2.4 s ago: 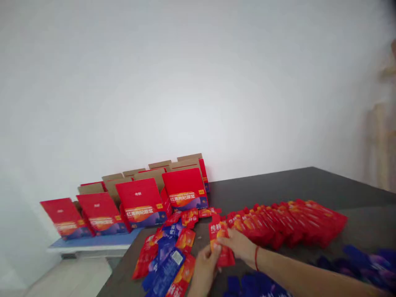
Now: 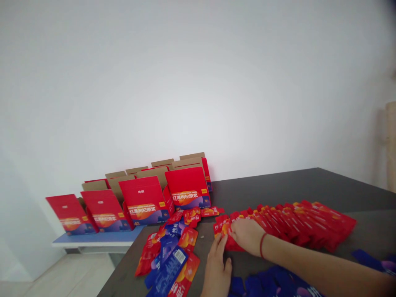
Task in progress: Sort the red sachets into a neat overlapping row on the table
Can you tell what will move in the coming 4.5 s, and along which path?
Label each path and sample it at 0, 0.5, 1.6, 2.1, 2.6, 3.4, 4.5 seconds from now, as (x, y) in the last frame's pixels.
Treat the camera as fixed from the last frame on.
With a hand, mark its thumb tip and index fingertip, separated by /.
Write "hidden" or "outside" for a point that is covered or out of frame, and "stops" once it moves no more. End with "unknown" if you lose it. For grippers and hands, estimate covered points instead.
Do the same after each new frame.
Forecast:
blue sachet: (170, 270) (170, 270) (170, 270) (170, 270) (182, 242) (213, 247) (215, 246)
right hand: (228, 235)/(228, 240) (235, 237)/(228, 227) (233, 240)/(233, 231) (183, 266)/(178, 257) (191, 244)/(190, 247) (220, 269)/(214, 263) (227, 261)/(214, 249)

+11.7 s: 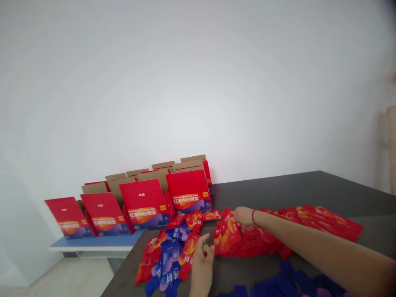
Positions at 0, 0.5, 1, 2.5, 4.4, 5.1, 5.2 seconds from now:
red sachet: (188, 253) (188, 253) (197, 245) (215, 246) (235, 232) (237, 235) (236, 235)
left hand: (213, 243)/(209, 236) (204, 249)/(207, 238) (196, 258)/(194, 242) (204, 243)/(203, 231) (219, 256)/(218, 237) (227, 260)/(221, 237) (227, 259)/(221, 237)
right hand: (229, 222)/(232, 222) (243, 227)/(243, 225) (243, 234)/(241, 227) (220, 251)/(220, 251) (236, 234)/(243, 245) (239, 237)/(242, 242) (240, 236)/(239, 234)

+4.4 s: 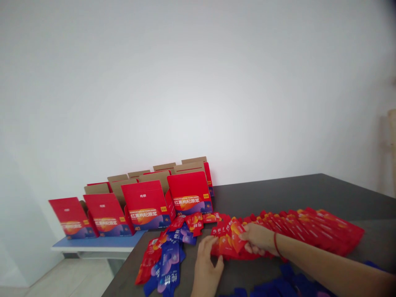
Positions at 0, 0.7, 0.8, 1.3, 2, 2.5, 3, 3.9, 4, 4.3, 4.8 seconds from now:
red sachet: (212, 218) (212, 218) (212, 218) (212, 218) (212, 218) (212, 218) (212, 218) (202, 218) (201, 218) (199, 218) (220, 226)
left hand: (219, 259)/(218, 240) (228, 263)/(222, 239) (227, 261)/(222, 239) (227, 262)/(222, 239) (224, 269)/(216, 239) (221, 268)/(217, 242) (225, 272)/(222, 241) (229, 276)/(224, 242) (229, 277)/(224, 241) (228, 272)/(223, 241) (216, 238)/(232, 255)
right hand: (237, 236)/(243, 247) (240, 239)/(242, 244) (241, 238)/(239, 236) (237, 257)/(228, 239) (238, 258)/(227, 236) (237, 256)/(228, 236) (236, 259)/(228, 236) (204, 224)/(205, 219) (203, 223)/(204, 218) (201, 216)/(202, 214) (224, 227)/(215, 232)

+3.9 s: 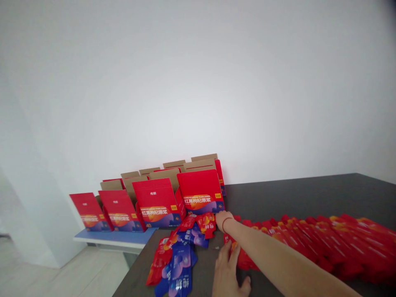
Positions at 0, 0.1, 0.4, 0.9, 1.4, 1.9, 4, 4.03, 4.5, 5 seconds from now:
red sachet: (215, 218) (213, 218) (210, 218) (235, 230) (238, 241) (239, 248) (241, 276) (240, 275) (239, 273) (236, 274)
left hand: (246, 286)/(239, 247) (246, 287)/(239, 246) (244, 281)/(237, 246) (232, 244)/(250, 263) (242, 257)/(248, 270) (241, 255)/(251, 283) (230, 250)/(231, 244) (230, 250)/(231, 244) (228, 247)/(228, 245) (228, 248)/(228, 247)
right hand: (215, 225)/(217, 219) (214, 224)/(216, 218) (212, 216)/(213, 214) (239, 231)/(230, 236) (248, 236)/(237, 226) (246, 263)/(242, 262) (248, 288)/outside (246, 288)/outside (243, 289)/outside outside

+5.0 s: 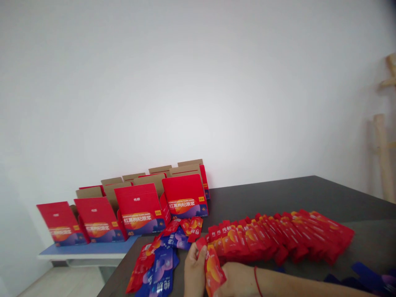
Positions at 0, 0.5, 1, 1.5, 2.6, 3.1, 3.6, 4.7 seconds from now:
red sachet: (213, 269) (213, 269) (214, 269) (214, 269) (230, 238) (231, 237) (232, 235) hidden
left hand: (208, 247)/(209, 246) (204, 246)/(204, 247) (207, 247)/(207, 245) (207, 247)/(207, 244) (198, 244)/(202, 244) stops
right hand: outside (218, 273)/outside (223, 272)/(227, 290) (223, 274)/(224, 288) (230, 239)/(239, 255) unknown

